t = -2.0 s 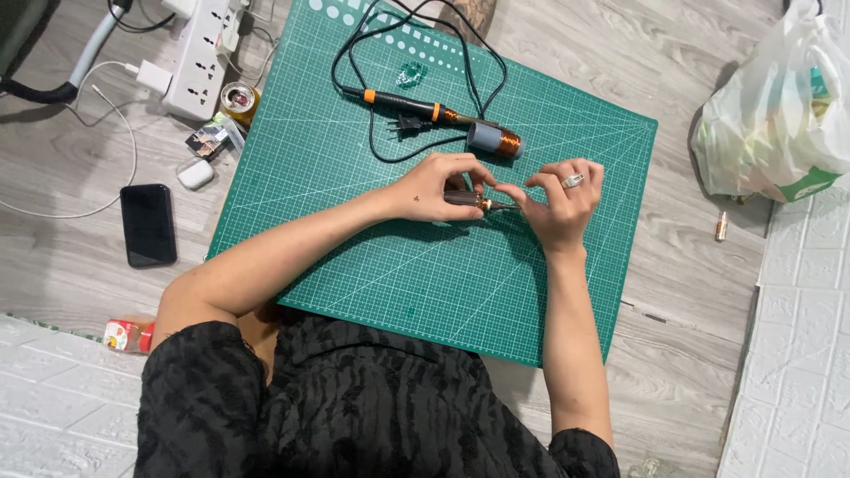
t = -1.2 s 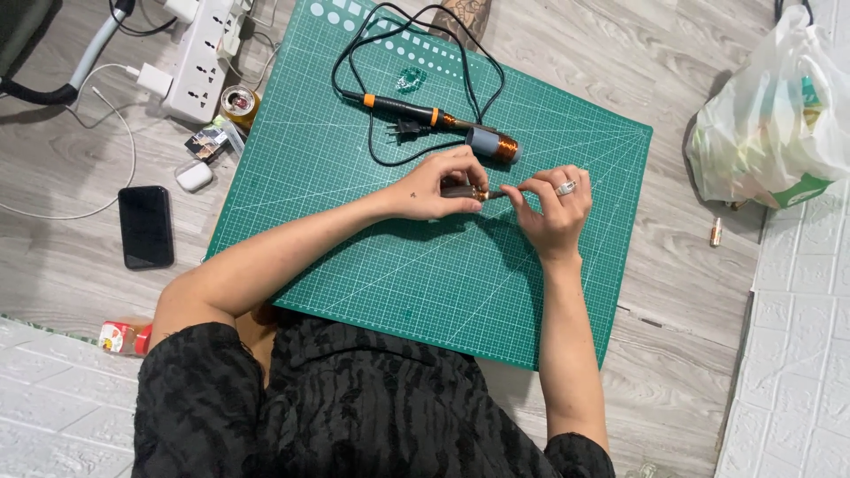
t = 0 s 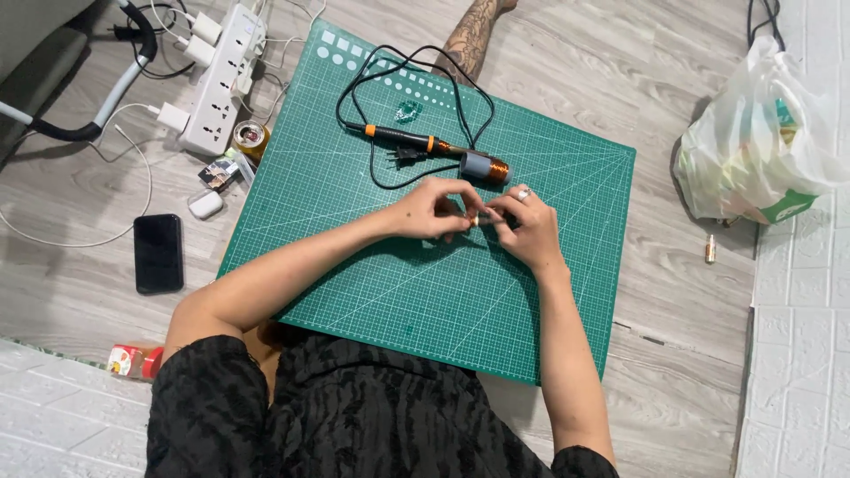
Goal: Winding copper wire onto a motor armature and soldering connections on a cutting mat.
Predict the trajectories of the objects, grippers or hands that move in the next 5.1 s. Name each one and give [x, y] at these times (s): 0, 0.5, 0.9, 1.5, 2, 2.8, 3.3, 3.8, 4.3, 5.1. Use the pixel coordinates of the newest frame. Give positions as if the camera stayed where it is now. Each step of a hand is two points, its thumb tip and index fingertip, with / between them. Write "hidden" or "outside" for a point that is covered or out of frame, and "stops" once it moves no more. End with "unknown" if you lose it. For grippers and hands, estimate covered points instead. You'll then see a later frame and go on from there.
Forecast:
motor armature with copper windings: [458, 219] [458, 225] [456, 223] [453, 226] [447, 202] [450, 213] [451, 236] [449, 231] [441, 186] [441, 184]
left hand: [468, 220]/[481, 209] [469, 227]/[476, 224] [469, 226]/[479, 222] [464, 231]/[470, 226] [466, 206]/[468, 198] [463, 224]/[479, 196] [461, 251]/[475, 234] [467, 245]/[471, 232] [459, 180]/[462, 180] [459, 180]/[460, 179]
right hand: [487, 207]/[488, 209] [489, 202]/[492, 202] [490, 200]/[497, 199] [489, 200]/[489, 202] [492, 204]/[490, 206] [492, 203]/[480, 192] [498, 193]/[508, 176] [505, 194]/[512, 182] [495, 191]/[493, 184] [478, 203]/[471, 198]

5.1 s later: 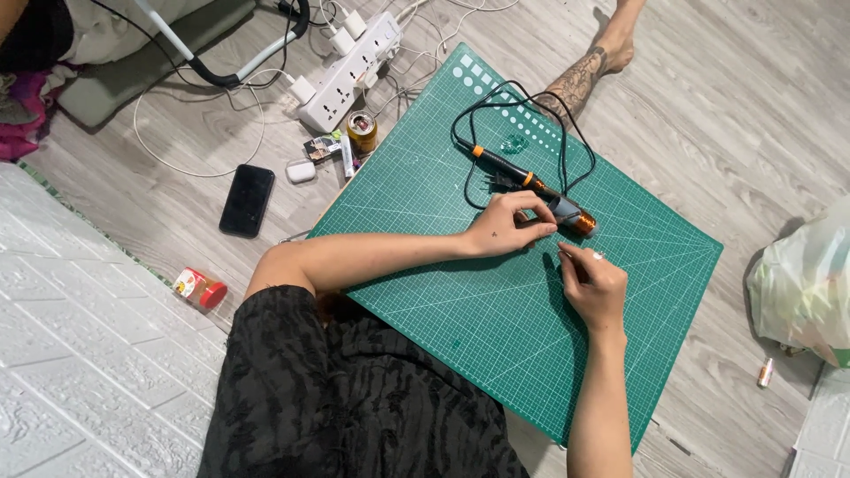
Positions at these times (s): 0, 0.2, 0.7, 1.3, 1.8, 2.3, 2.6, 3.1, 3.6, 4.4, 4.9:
motor armature with copper windings: [533, 223] [535, 228] [532, 271] [524, 278] [526, 275] [527, 273] [530, 266] [528, 258] stops
left hand: [552, 224]/[552, 224] [555, 232]/[555, 227] [538, 284]/[545, 274] [524, 294]/[531, 281] [530, 287]/[537, 273] [529, 291]/[537, 273] [541, 291]/[536, 265] [544, 272]/[535, 259] [518, 186]/[525, 176] [500, 256]/[505, 241] [526, 265]/[537, 245]
right hand: [563, 250]/[558, 244] [560, 252]/[550, 249] [559, 257]/[553, 256] [547, 262]/[560, 268] [554, 264]/[572, 274] [552, 263]/[568, 275] [549, 263]/[566, 276] [538, 280]/[554, 282] [544, 278]/[558, 281] [542, 281]/[554, 282] [547, 275]/[555, 274]

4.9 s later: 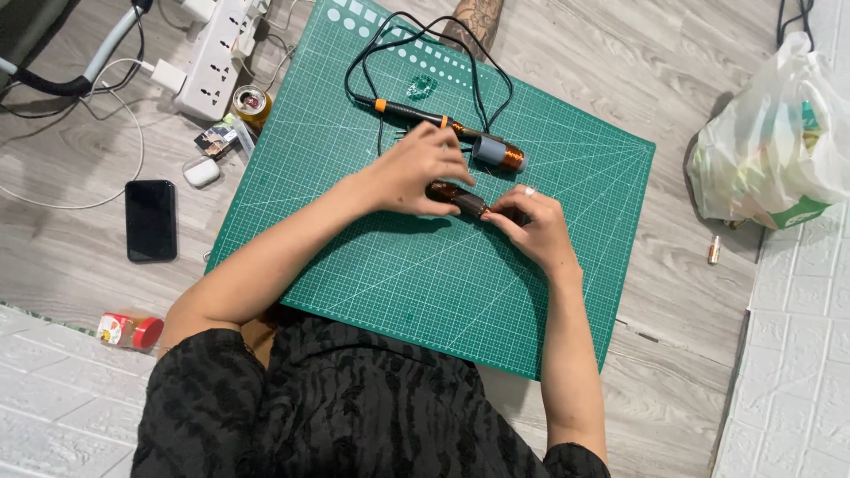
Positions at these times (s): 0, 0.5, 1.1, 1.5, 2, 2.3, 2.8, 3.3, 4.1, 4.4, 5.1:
left hand: [461, 211]/[468, 186] [468, 210]/[470, 189] [473, 210]/[486, 203] [381, 67]/[372, 73] [191, 123]/[167, 88] [160, 96]/[123, 69] [275, 52]/[267, 51] [468, 211]/[475, 203] [477, 208]/[481, 196] stops

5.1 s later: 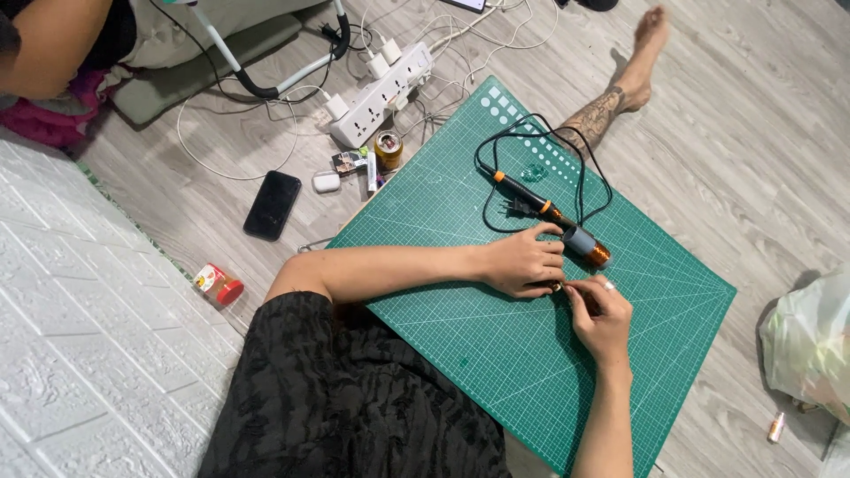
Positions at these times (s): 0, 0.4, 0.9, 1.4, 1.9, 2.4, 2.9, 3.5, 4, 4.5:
motor armature with copper windings: [543, 281] [543, 287] [553, 285] [556, 287] [547, 293] [550, 271] [551, 255] [559, 270] [563, 287] [556, 290]
left hand: [553, 289]/[558, 276] [552, 294]/[557, 285] [558, 298]/[570, 287] [560, 297]/[570, 289] [551, 306]/[556, 289] [552, 283]/[576, 272] [557, 264]/[569, 260] [565, 279]/[585, 283] [558, 295]/[584, 295] [559, 299]/[568, 288]
right hand: [569, 284]/[565, 285] [566, 283]/[566, 278] [570, 284]/[569, 280] [569, 281]/[565, 278] [580, 277]/[583, 280] [579, 280]/[583, 284] [583, 278]/[579, 274] [584, 291]/[574, 284] [585, 283]/[586, 283] [587, 284]/[589, 291]

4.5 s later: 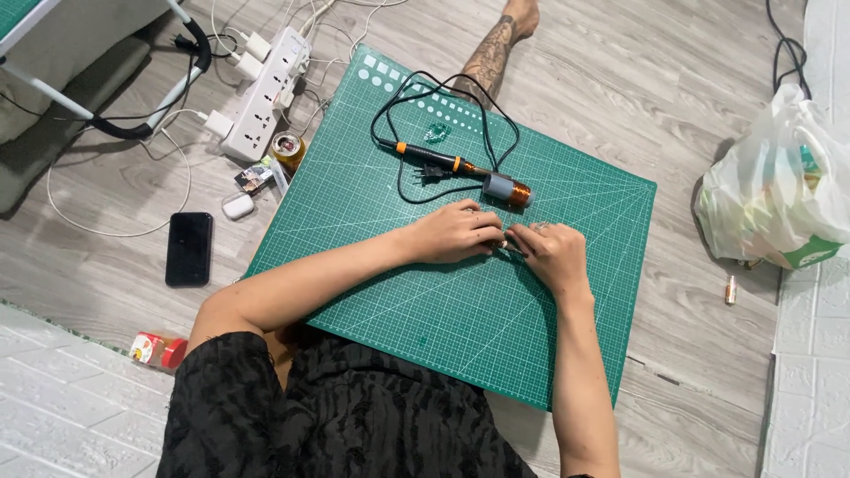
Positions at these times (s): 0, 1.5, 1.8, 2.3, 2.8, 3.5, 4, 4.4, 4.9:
motor armature with copper windings: [489, 243] [478, 217] [482, 216] [491, 245] [486, 248] [482, 246] [481, 248] [480, 248] [479, 235]
left hand: [494, 250]/[499, 237] [492, 226]/[487, 223] [495, 224]/[497, 219] [498, 255]/[507, 246] [494, 264]/[503, 241] [491, 260]/[504, 228] [485, 262]/[506, 230] [485, 265]/[498, 238] [492, 251]/[495, 230]
right hand: [516, 227]/[520, 233] [505, 232]/[503, 235] [504, 239]/[498, 237] [510, 234]/[507, 233] [508, 233]/[514, 236] [509, 231]/[515, 238] [511, 228]/[516, 238] [515, 229]/[519, 234] [523, 227]/[526, 233]

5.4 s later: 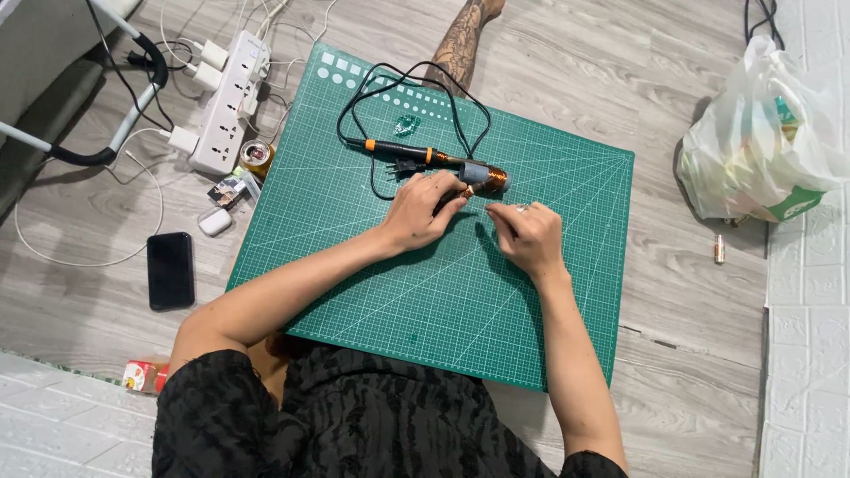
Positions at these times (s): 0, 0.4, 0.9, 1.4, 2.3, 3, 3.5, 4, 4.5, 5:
motor armature with copper windings: [448, 200] [450, 205] [432, 183] [423, 176] [475, 254] [470, 247] [435, 193] [465, 249] [470, 256] [463, 251]
gray spool of copper wire: [483, 175] [483, 175] [470, 204] stops
left hand: [466, 201]/[465, 190] [467, 204]/[465, 198] [444, 175]/[446, 167] [437, 169]/[435, 160] [480, 268]/[484, 255] [483, 258]/[489, 239] [455, 193]/[455, 185] [479, 264]/[482, 260] [482, 268]/[479, 254] [477, 269]/[484, 249]
right hand: [492, 208]/[491, 210] [503, 205]/[506, 213] [497, 213]/[488, 215] [508, 211]/[483, 210] [516, 193]/[534, 201] [523, 221]/[560, 235] [517, 215]/[542, 235] [515, 201]/[521, 219] [503, 205]/[534, 223] [496, 206]/[540, 232]

